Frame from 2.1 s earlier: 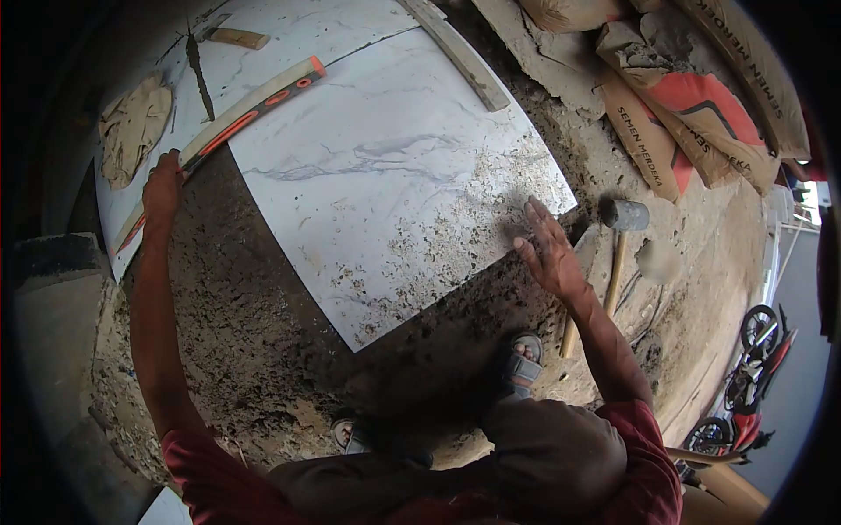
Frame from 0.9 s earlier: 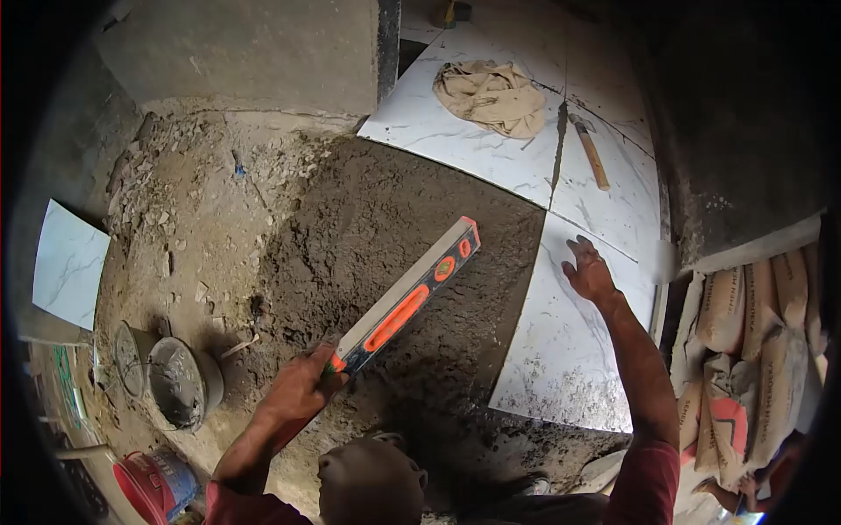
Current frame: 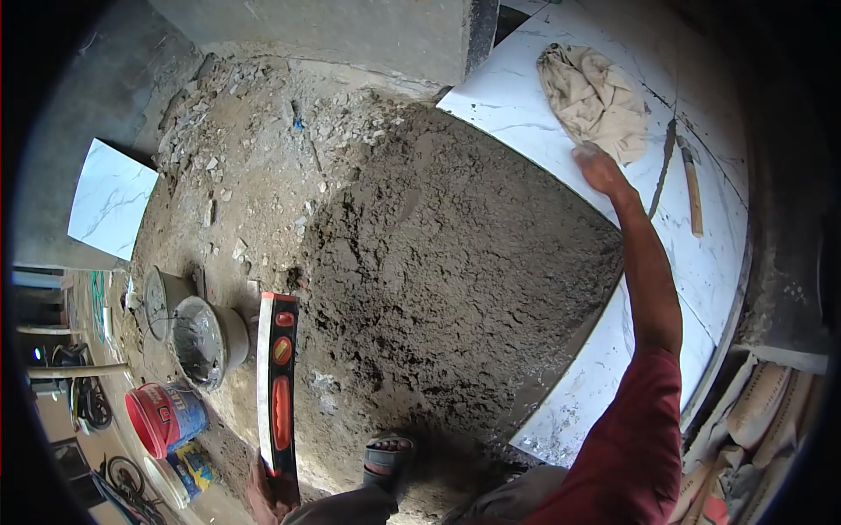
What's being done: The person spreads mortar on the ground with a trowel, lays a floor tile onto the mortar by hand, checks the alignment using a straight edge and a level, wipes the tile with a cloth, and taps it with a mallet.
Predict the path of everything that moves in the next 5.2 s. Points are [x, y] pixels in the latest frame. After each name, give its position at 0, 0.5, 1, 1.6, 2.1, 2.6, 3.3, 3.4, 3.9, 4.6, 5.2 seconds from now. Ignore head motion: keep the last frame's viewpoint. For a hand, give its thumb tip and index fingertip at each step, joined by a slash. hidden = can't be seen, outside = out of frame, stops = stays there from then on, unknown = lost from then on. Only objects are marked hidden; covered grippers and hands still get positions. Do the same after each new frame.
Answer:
black and orange spirit level: [277, 400] [278, 388] [338, 361] [333, 382] [341, 366] [343, 378] [349, 347] [353, 348] [372, 355] [358, 343] [328, 356]
beige cloth rag: [594, 101] [583, 109] [751, 329] [643, 353] [606, 433] [632, 379] [707, 339] [670, 367] [685, 347] [649, 346] [567, 479]
left hand: [282, 479]/[259, 449] [280, 469]/[255, 439] [327, 454]/[300, 413] [335, 484]/[307, 436] [331, 470]/[306, 426] [336, 478]/[309, 432] [337, 461]/[311, 412] unknown
right hand: [574, 156]/[583, 150] [605, 124]/[616, 114] unknown

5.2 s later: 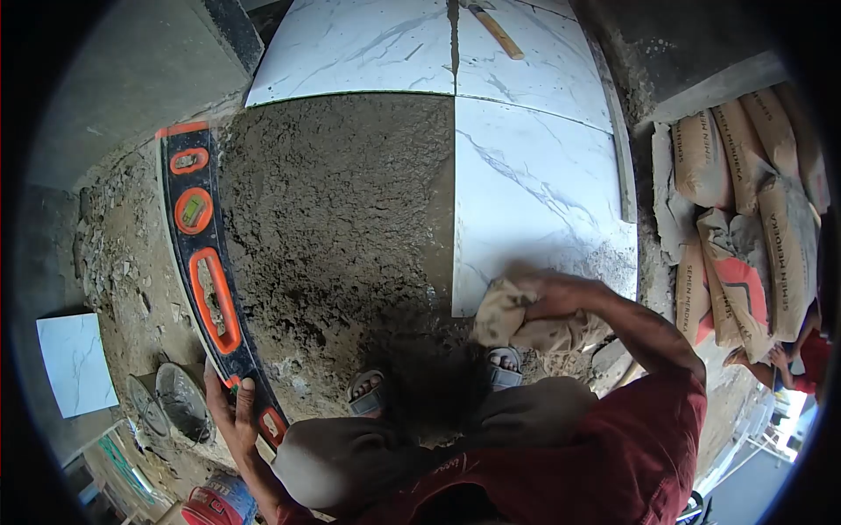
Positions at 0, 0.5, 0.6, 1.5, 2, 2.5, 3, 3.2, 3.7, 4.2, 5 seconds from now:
black and orange spirit level: [212, 289] [209, 293] [211, 291] [208, 289] [221, 231] [275, 205] [385, 167] [380, 177] [395, 171] [415, 170] [410, 192]
beige cloth rag: [528, 315] [523, 174] [519, 184] [549, 287] [537, 227] [630, 286] [573, 239] [625, 300] [560, 231] [594, 203] [663, 274]
left hand: [246, 379]/[219, 350] [246, 382]/[218, 356] [246, 378]/[220, 352] [244, 382]/[215, 353] [259, 353]/[224, 322] [292, 335]/[249, 298] [370, 299]/[330, 246] [362, 299]/[322, 249] [369, 291]/[330, 240] [392, 282]/[350, 231] [372, 287]/[350, 235]
right hand: [524, 306]/[509, 276] [528, 153]/[534, 136] [515, 170]/[517, 151] [541, 252]/[520, 239] [530, 264]/[534, 236] [645, 275]/[646, 253] [573, 242]/[571, 223] [631, 293]/[634, 282] [574, 244]/[567, 222] [605, 189]/[605, 180] [693, 252]/[686, 238]

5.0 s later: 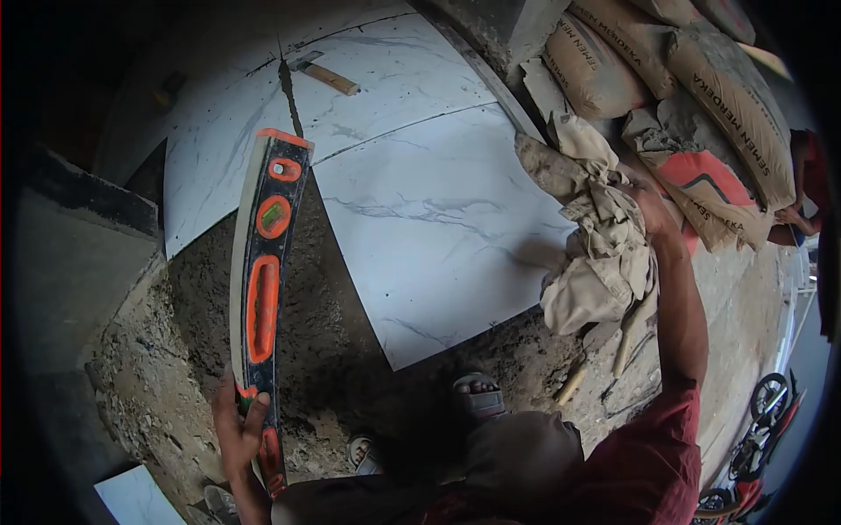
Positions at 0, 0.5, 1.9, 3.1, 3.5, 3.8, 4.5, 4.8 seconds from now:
black and orange spirit level: [259, 308] [274, 312] [469, 279] [499, 297] stops
beige cloth rag: [591, 226] [371, 45] [367, 68] stops
left hand: [260, 397]/[233, 363] [267, 388]/[243, 356] [346, 306]/[342, 267] [400, 359]/[387, 323] [402, 342]/[386, 314] [402, 341]/[387, 313] [404, 349]/[390, 321] [414, 313]/[407, 292]
right hand: [607, 184]/[596, 172] outside/[451, 4] [544, 277]/[550, 255] [548, 334]/[542, 316] [502, 404]/[496, 394] [507, 385]/[501, 375] [596, 257]/[591, 254] [620, 232]/[610, 243]

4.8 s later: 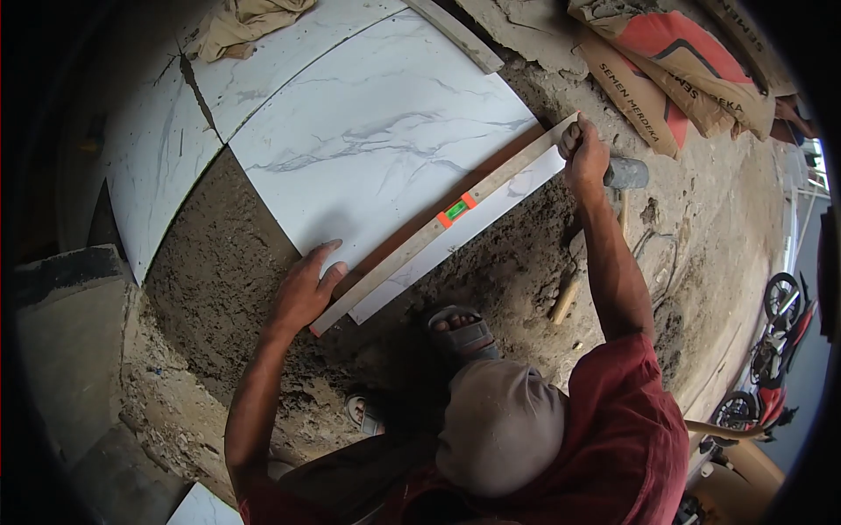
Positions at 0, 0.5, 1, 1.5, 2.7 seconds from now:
rubber mallet with wooden handle: [626, 188] [626, 188] [641, 176] [635, 44] [588, 74]
left hand: [345, 265]/[337, 242] [447, 160]/[461, 130] [446, 156]/[461, 131] [448, 143]/[462, 133] [448, 145]/[463, 134]
right hand: [584, 116]/[573, 131] [630, 207]/[635, 197] [642, 189]/[645, 191] [639, 47]/[627, 47] [562, 83]/[568, 83]

